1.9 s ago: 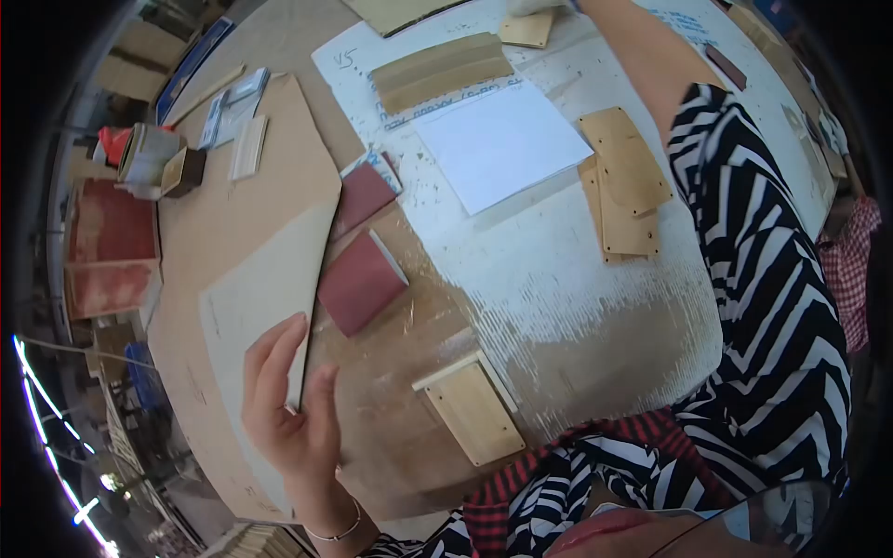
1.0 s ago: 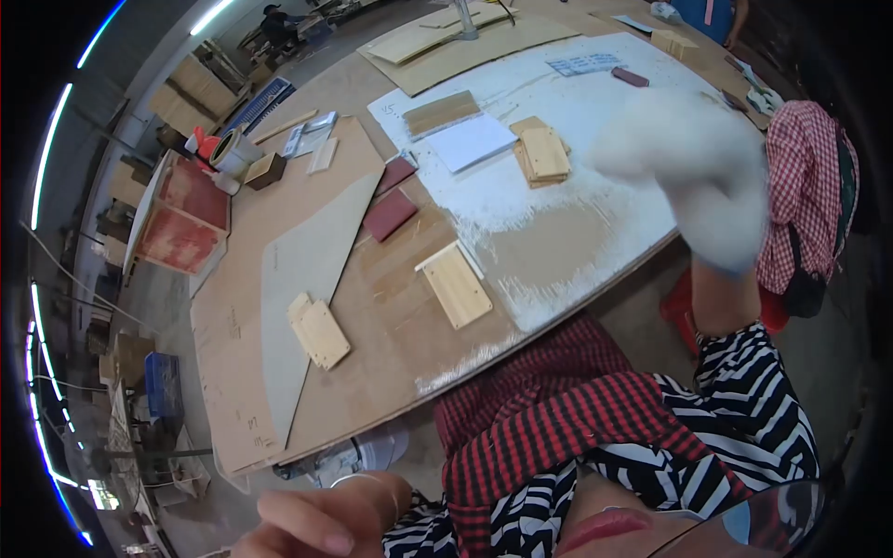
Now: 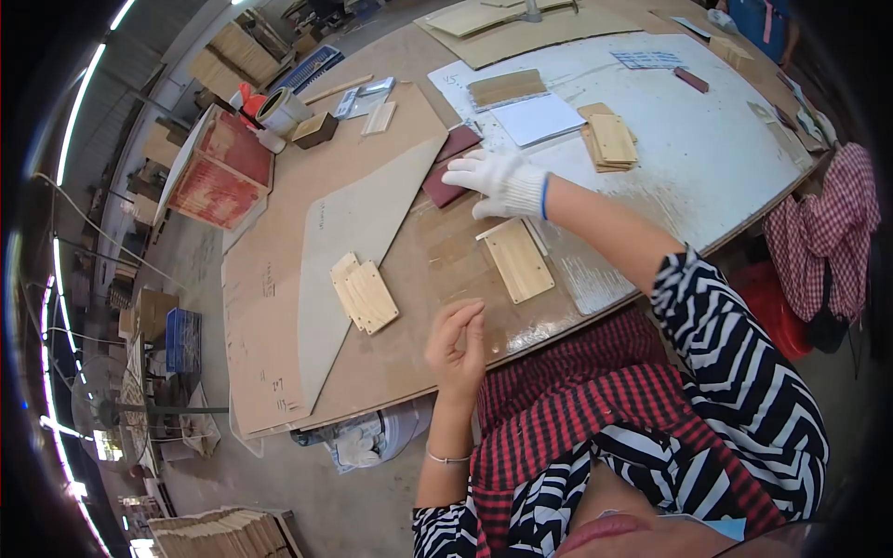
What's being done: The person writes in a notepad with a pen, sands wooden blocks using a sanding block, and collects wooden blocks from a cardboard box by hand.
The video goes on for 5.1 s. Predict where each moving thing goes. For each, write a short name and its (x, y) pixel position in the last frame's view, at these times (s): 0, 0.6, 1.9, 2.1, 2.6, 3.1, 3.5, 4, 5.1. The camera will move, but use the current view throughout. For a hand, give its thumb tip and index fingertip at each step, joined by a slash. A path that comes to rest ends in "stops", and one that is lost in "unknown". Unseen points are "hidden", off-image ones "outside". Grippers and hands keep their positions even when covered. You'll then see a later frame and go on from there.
maroon sanding block: (445, 184) (522, 205) (505, 283) (489, 204) (562, 196) (559, 183) (536, 207) (518, 253) (536, 209)
wooden plate with corner holes: (518, 261) (518, 261) (518, 261) (520, 264) (510, 258) (518, 264) (519, 260) (523, 273) (455, 278)
left hand: (477, 316)/(479, 305) (521, 307)/(515, 288) (516, 305)/(456, 265) (530, 299)/(483, 263) (532, 291)/(515, 271) (535, 302)/(518, 274) (533, 302)/(509, 265) (513, 306)/(460, 264) (483, 300)/(428, 266)
right hand: (475, 205)/(451, 177) (537, 212)/(528, 204) (526, 287)/(505, 271) (496, 220)/(478, 203) (570, 189)/(571, 170) (560, 173)/(566, 157) (524, 192)/(534, 181) (496, 247)/(499, 226) (521, 190)/(539, 182)

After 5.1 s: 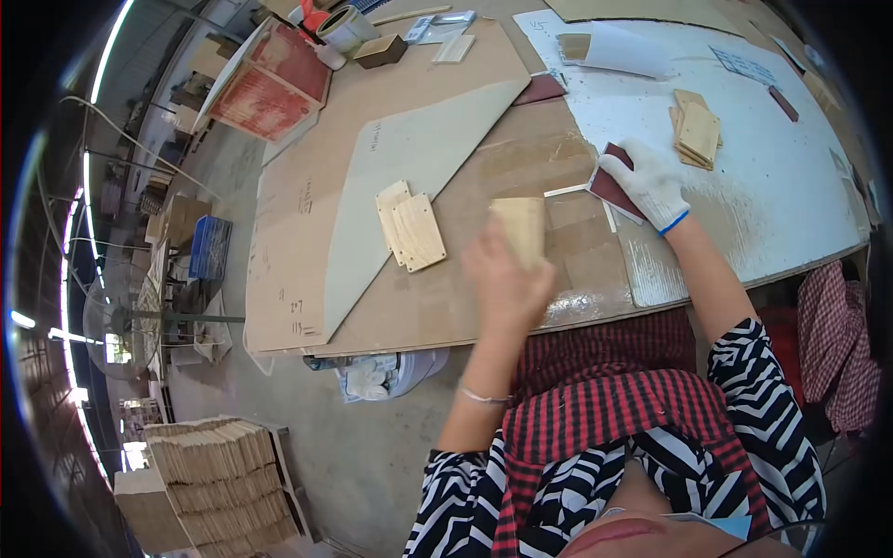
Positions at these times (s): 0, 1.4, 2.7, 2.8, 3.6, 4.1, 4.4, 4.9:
maroon sanding block: (614, 181) (699, 157) (567, 172) (578, 164) (641, 178) (632, 186) stops
wooden plate with corner holes: (518, 233) (432, 232) stops
wooden plate with corner holes: (699, 131) (579, 242) (588, 235) (590, 234) (591, 231) stops
left hand: (540, 263)/(491, 213) (598, 290)/(576, 251) (585, 272)/(559, 230) (600, 264)/(572, 232) (587, 278)/(587, 252) (588, 278)/(581, 249) (601, 278)/(588, 251) (597, 273)/(587, 248)
right hand: (604, 158)/(622, 154) (722, 129)/(707, 128) (554, 154)/(568, 147) (566, 139)/(577, 136) (642, 144)/(645, 149) (625, 154)/(632, 153) stops

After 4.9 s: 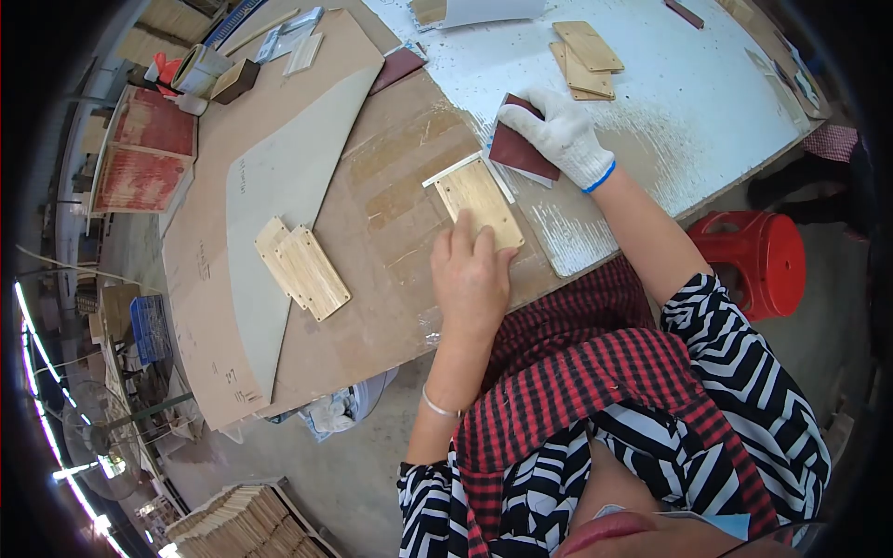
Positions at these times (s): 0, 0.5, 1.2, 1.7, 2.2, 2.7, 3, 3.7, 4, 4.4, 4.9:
maroon sanding block: (522, 142) (445, 214) (448, 130) (519, 123) (655, 80) (610, 73) (593, 79) (480, 248) (468, 235) (456, 129) (508, 123)
wooden plate with corner holes: (479, 208) (488, 233) (483, 206) (319, 267) (325, 273) stops
wooden plate with corner holes: (587, 46) (587, 46) (587, 46) (587, 46) (597, 47) (500, 92) (474, 233) (455, 189) (455, 189) (483, 213) (473, 219)
left hand: (505, 254)/(484, 230) (471, 275)/(414, 226) (515, 226)/(446, 192) (360, 279)/(300, 279) (622, 68)/(581, 34) (528, 123)/(502, 76) (513, 275)/(475, 236) (484, 265)/(417, 221) (478, 279)/(411, 237) (507, 242)/(462, 218) (513, 267)/(494, 230)
right hand: (501, 112)/(510, 107) (429, 200)/(440, 177) (431, 108)/(423, 95) (517, 86)/(519, 84) (689, 69)/(670, 56) (645, 49)/(622, 51) (616, 47)/(596, 47) (452, 211)/(459, 189) (440, 213)/(455, 191) (434, 101)/(445, 102) (506, 82)/(508, 91)

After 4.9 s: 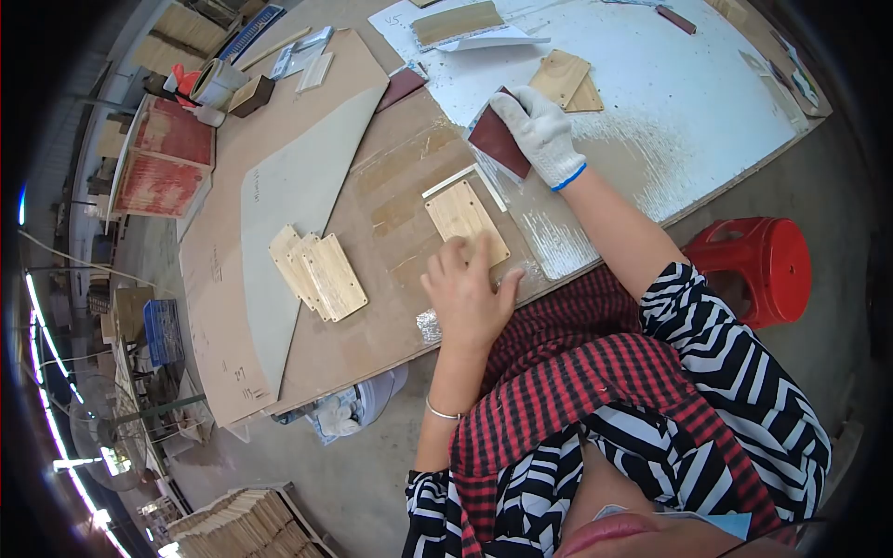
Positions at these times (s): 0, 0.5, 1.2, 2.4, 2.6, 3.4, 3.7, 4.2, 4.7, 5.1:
maroon sanding block: (498, 137) (492, 142) (474, 263) (627, 89) (609, 89) (572, 102) (566, 102) (528, 151) (474, 254) (479, 269)
wooden plate with corner holes: (466, 226) (475, 216) (342, 278) stops
wooden plate with corner holes: (558, 78) (558, 78) (558, 78) (558, 78) (564, 75) (469, 226) (467, 222) (476, 219) (459, 199) (459, 199)
left hand: (505, 272)/(486, 236) (494, 263)/(462, 219) (459, 272)/(396, 233) (553, 144)/(523, 96) (571, 104)/(542, 68) (504, 266)/(468, 238) (506, 257)/(468, 232) (490, 268)/(460, 232) (469, 268)/(406, 223) (460, 287)/(407, 247)
right hand: (494, 98)/(499, 107) (485, 105)/(493, 110) (444, 237)/(458, 218) (650, 63)/(627, 59) (642, 59)/(617, 57) (587, 61)/(576, 67) (582, 62)/(569, 67) (525, 102)/(525, 103) (459, 220)/(465, 211) (432, 222)/(445, 203)

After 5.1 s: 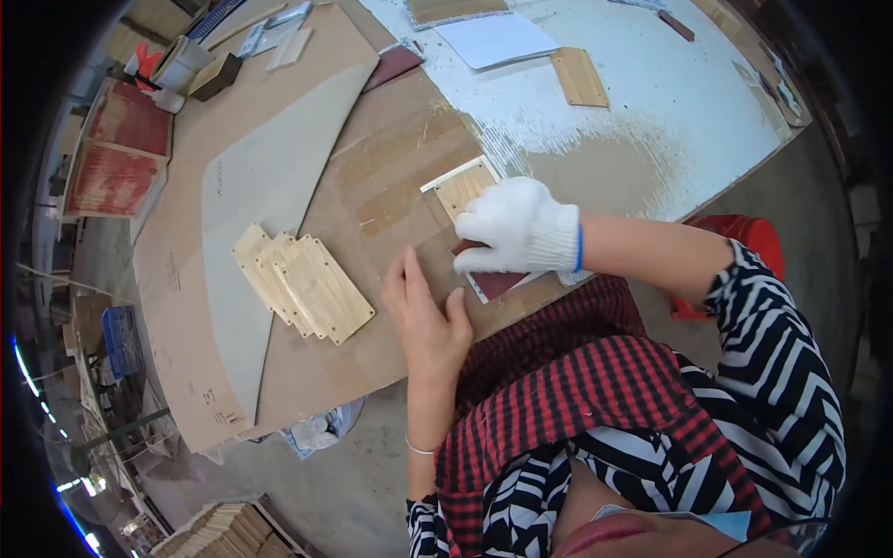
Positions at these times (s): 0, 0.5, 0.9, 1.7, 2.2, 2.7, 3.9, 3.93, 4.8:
maroon sanding block: (495, 276) (518, 129) (494, 153) (450, 201) (434, 195) (533, 143) (618, 93) (614, 94) (442, 197)
wooden plate with corner holes: (467, 195) (460, 216) (475, 236) (489, 233) (489, 233) (375, 273) (343, 306) stops
wooden plate with corner holes: (579, 77) (579, 77) (579, 77) (579, 77) (579, 77) (579, 77) (479, 231) (477, 232) (489, 230)
left hand: (464, 295)/(407, 250) (502, 262)/(460, 239) (499, 278)/(467, 238) (481, 272)/(415, 222) (476, 265)/(396, 225) (414, 291)/(341, 264) (513, 270)/(477, 233) (512, 270)/(475, 234) (486, 273)/(410, 231)
right hand: (442, 223)/(453, 200) (515, 82)/(511, 82) unknown

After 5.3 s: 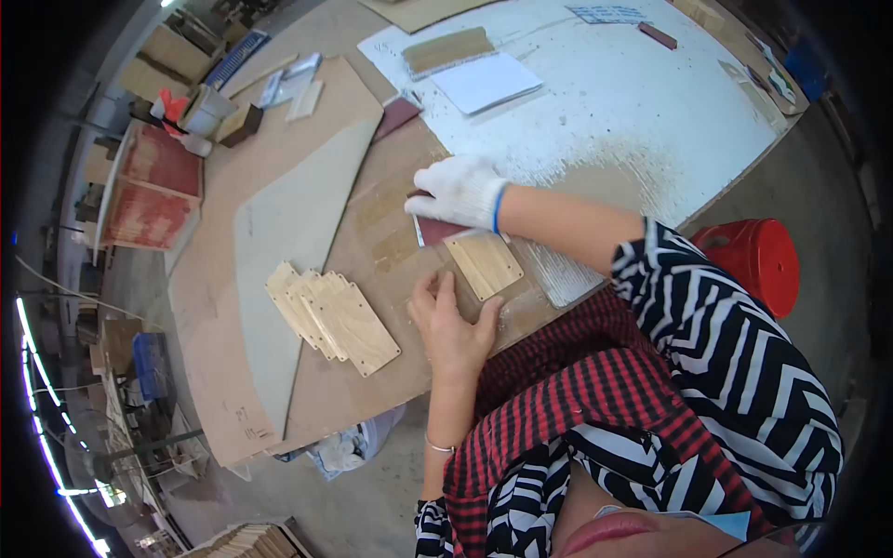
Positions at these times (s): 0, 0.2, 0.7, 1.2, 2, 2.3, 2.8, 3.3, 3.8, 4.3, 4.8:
maroon sanding block: (435, 225) (451, 187) (506, 171) (504, 174) (433, 192) (447, 260) (464, 163) (464, 157) (465, 155) (470, 155) (468, 165)
wooden plate with corner holes: (484, 261) (482, 254) (475, 263) (477, 244) (469, 266) (469, 266) (443, 267) (348, 331) (343, 311) (350, 289) (362, 291)
wooden plate with corner holes: (280, 282) (280, 282) (280, 282) (280, 282) (280, 282) (280, 282) (280, 282) (283, 289) (285, 289) (303, 229) hidden
left hand: (488, 305)/(438, 265) (494, 281)/(455, 260) (510, 306)/(493, 278) (514, 282)/(485, 248) (475, 299)/(402, 263) (468, 310)/(407, 276) (487, 261)/(448, 245) (356, 311)/(282, 332) (350, 290)/(288, 306) (355, 272)/(312, 268) (381, 301)/(338, 266)
right hand: (412, 207)/(435, 193) (429, 160)/(447, 160) (507, 128)/(507, 139) (501, 130)/(502, 136) (410, 189)/(420, 171) (420, 238)/(439, 217) (474, 142)/(475, 110) (477, 181)/(470, 168) (482, 175)/(476, 165) (484, 173)/(479, 168) (377, 195)/(369, 168)

